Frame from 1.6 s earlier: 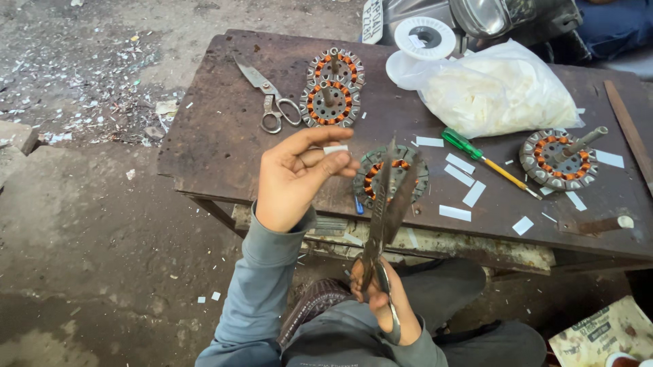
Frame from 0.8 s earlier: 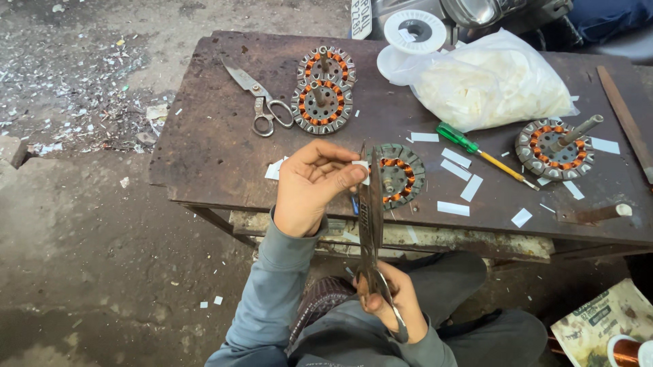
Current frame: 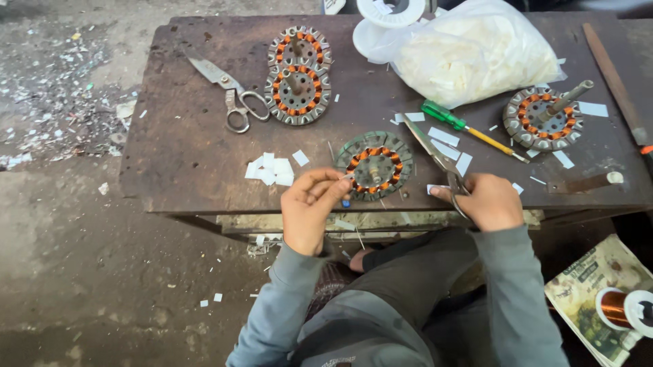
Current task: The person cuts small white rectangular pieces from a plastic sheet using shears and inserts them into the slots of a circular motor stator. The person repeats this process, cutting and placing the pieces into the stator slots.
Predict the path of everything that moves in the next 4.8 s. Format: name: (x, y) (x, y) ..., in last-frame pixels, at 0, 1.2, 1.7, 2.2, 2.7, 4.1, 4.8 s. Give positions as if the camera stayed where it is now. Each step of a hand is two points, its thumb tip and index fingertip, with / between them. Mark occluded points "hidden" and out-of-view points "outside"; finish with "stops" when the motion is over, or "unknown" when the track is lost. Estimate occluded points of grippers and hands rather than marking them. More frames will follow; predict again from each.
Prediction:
large steel shears: (445, 166) (394, 93) stops
green stator with copper coils: (374, 166) (374, 166) (374, 166) (374, 166) (358, 168) (358, 154) (367, 154)
small white plastic piece: (349, 179) (369, 182) (341, 198) (371, 161) (363, 149) (369, 141) (370, 138)
left hand: (343, 184)/(339, 172) (362, 190)/(362, 188) (333, 195)/(322, 193) (347, 156)/(346, 148) (358, 160)/(361, 142) (360, 153)/(357, 135) (363, 145)/(358, 134)
right hand: (434, 195)/(476, 207) (375, 183)/(374, 175) (342, 205)/(343, 179) (372, 172)/(378, 158) (368, 149)/(375, 141) (377, 148)/(384, 135) (375, 147)/(382, 129)

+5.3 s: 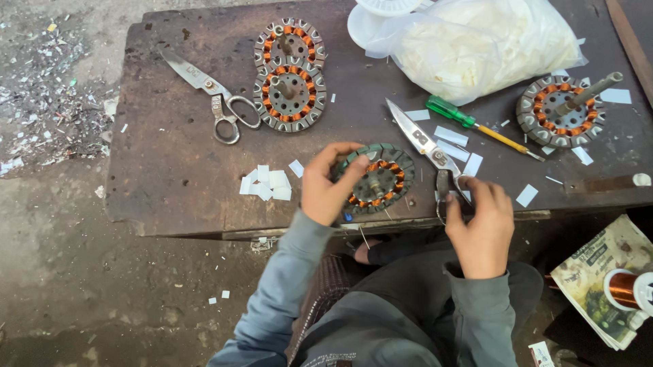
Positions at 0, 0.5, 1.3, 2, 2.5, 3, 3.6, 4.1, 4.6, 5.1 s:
large steel shears: (437, 157) (457, 198) outside (351, 328) (365, 320) (368, 318) (368, 324) outside outside outside
green stator with copper coils: (373, 179) (372, 198) stops
small white plastic piece: (296, 168) (297, 163) (324, 252) (343, 256) (345, 257) (346, 252) (346, 265) (363, 276) (375, 288) (335, 225)
left hand: (362, 161)/(361, 149) (304, 172)/(299, 157) (322, 259)/(318, 237) (343, 259)/(345, 243) (345, 261)/(345, 247) (342, 256)/(343, 242) (341, 270)/(340, 258) (350, 270)/(355, 254) (363, 282)/(361, 270) (327, 226)/(326, 199)
right hand: (451, 196)/(462, 179) (442, 226)/(462, 212) (397, 324)/(395, 309) (335, 299)/(348, 298) (349, 314)/(358, 304) (352, 316)/(360, 311) (348, 313)/(358, 307) (374, 286)/(386, 266) (380, 301)/(394, 283) (372, 340)/(356, 312)

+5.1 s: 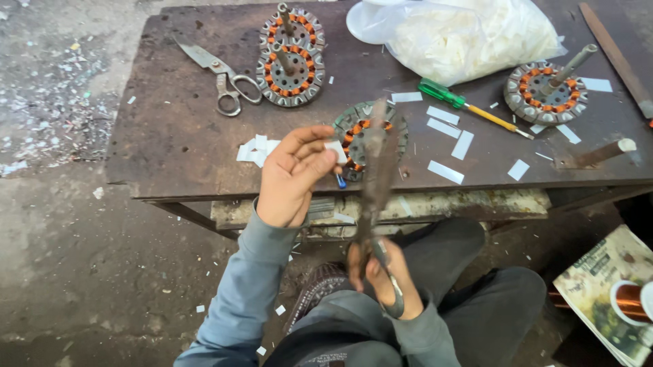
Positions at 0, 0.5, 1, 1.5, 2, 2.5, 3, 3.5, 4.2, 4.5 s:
large steel shears: (369, 212) (342, 220) (348, 223) (344, 221) (344, 221) (339, 225) (345, 228) (344, 231) (358, 236) (363, 239)
small white plastic piece: (336, 152) (317, 143) (334, 159) (322, 152) (323, 148) (316, 145) (324, 156) (332, 164) (346, 185) (357, 202)
left hand: (328, 159)/(328, 137) (311, 148)/(308, 129) (327, 164)/(324, 143) (316, 156)/(309, 139) (314, 155)/(314, 137) (311, 153)/(306, 134) (315, 160)/(311, 140) (320, 164)/(317, 148) (335, 182)/(333, 168) (343, 196)/(344, 183)
right hand: (368, 267)/(353, 259) (352, 283)/(339, 265) (364, 297)/(340, 270) (343, 291)/(346, 278) (355, 295)/(334, 261) (356, 303)/(333, 262) (343, 291)/(349, 280) (359, 311)/(335, 254) (358, 304)/(342, 256) (372, 317)/(344, 260)

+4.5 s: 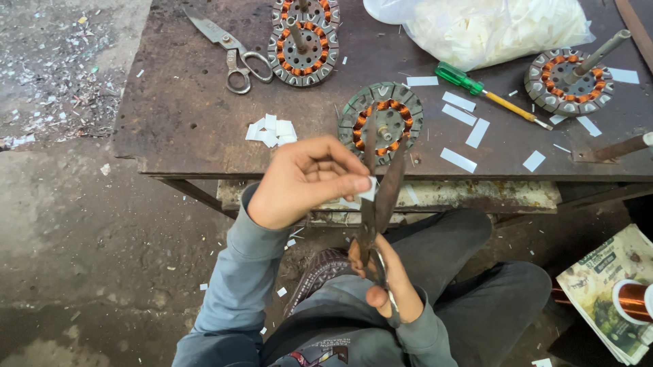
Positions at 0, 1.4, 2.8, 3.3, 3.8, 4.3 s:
large steel shears: (371, 226) (354, 218) (355, 220) (343, 225) (353, 219) (370, 224)
small white plastic piece: (368, 189) (340, 138) (345, 130) (330, 133) (348, 149) (375, 171)
left hand: (355, 182)/(356, 168) (332, 143)/(327, 125) (340, 144)/(336, 115) (316, 127)/(317, 118) (338, 138)/(334, 128) (366, 167)/(361, 153)
right hand: (379, 306)/(350, 247) (362, 293)/(339, 243) (367, 291)/(338, 243) (353, 300)/(329, 249) (348, 279)/(342, 247) (374, 300)/(354, 256)

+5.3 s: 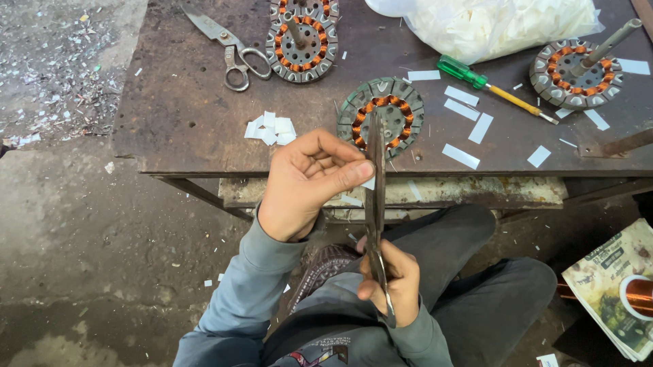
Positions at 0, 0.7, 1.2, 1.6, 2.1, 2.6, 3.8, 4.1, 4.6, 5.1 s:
large steel shears: (374, 224) (469, 112) (406, 51) stops
small white plastic piece: (368, 180) (335, 134) (371, 117) (388, 116) (382, 127) (354, 139) (358, 100) stops
left hand: (359, 173)/(352, 159) (325, 143)/(323, 129) (360, 120)/(359, 111) (377, 115)/(377, 112) (374, 131)/(370, 132) (347, 138)/(335, 131) (347, 115)/(345, 96) (357, 113)/(345, 96) (354, 110)/(346, 97) (355, 104)/(349, 96)
right hand: (358, 297)/(360, 251) (456, 144)/(495, 151) (423, 111)/(424, 101) (399, 117)/(399, 106) (392, 120)/(387, 111) (352, 135)/(358, 115) (355, 98)/(369, 68) (364, 93)/(365, 70) (367, 97)/(367, 74) (365, 90)/(365, 62)

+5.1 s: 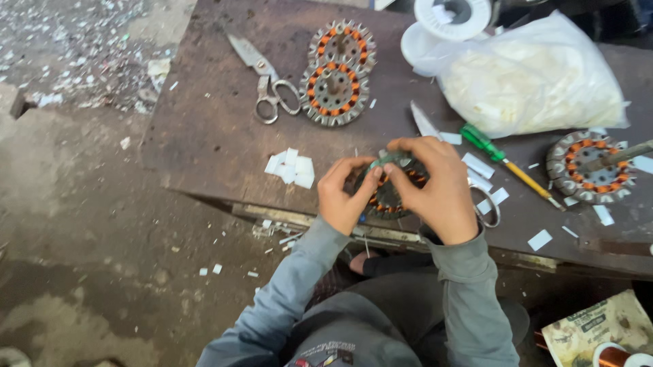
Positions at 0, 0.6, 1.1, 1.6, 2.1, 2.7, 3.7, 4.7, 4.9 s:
large steel shears: (428, 128) (449, 168) (452, 204) (436, 229) (440, 263) (461, 257) (462, 264) (589, 274) (493, 281)
small white plastic piece: hidden hidden (299, 162) (289, 137) (452, 214) (489, 245) (479, 253) (489, 255) (452, 198)
left hand: (377, 170)/(373, 160) (309, 174)/(311, 162) (299, 150)/(290, 147) (294, 140)/(292, 127) (441, 222)/(444, 194) (463, 250)/(470, 231) (462, 252)/(463, 234) (470, 249)/(475, 233) (444, 202)/(449, 175)
right hand: (390, 167)/(395, 142) (452, 223)/(470, 202) (466, 232)/(462, 224) (442, 274)/(426, 262) (416, 317)/(424, 266) (430, 293)/(451, 279) (432, 297)/(449, 299) (492, 285)/(516, 269) (472, 355)/(428, 295)

